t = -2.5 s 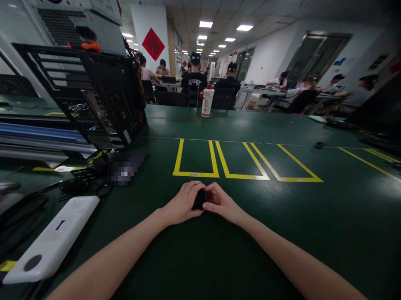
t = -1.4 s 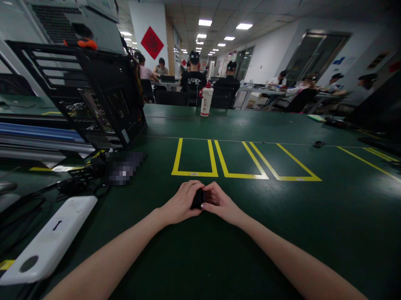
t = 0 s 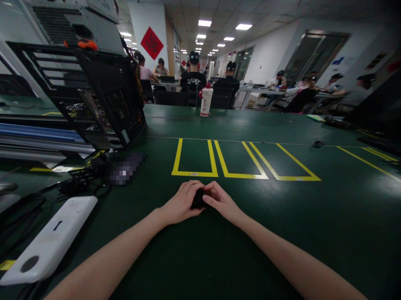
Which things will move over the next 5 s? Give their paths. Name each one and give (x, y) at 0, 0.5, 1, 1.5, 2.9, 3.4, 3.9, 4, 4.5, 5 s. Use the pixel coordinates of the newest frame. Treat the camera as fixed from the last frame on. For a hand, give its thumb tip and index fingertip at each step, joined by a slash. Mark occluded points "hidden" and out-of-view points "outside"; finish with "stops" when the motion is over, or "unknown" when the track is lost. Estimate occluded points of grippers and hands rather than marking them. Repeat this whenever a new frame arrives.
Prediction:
right hand: (210, 199)/(209, 193) (210, 200)/(208, 193) (210, 205)/(210, 194) (210, 207)/(209, 194) (211, 202)/(209, 192) (207, 203)/(207, 194) stops

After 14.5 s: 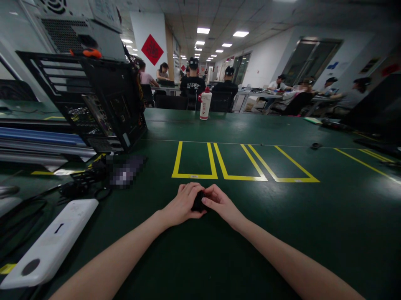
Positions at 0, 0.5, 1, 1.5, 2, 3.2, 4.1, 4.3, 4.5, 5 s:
right hand: (210, 200)/(209, 196) (210, 205)/(209, 196) (210, 206)/(209, 195) (211, 200)/(208, 194) (208, 203)/(208, 197) (208, 203)/(207, 196) (208, 210)/(208, 197) (209, 203)/(209, 197) (208, 207)/(207, 197) (209, 204)/(208, 195)

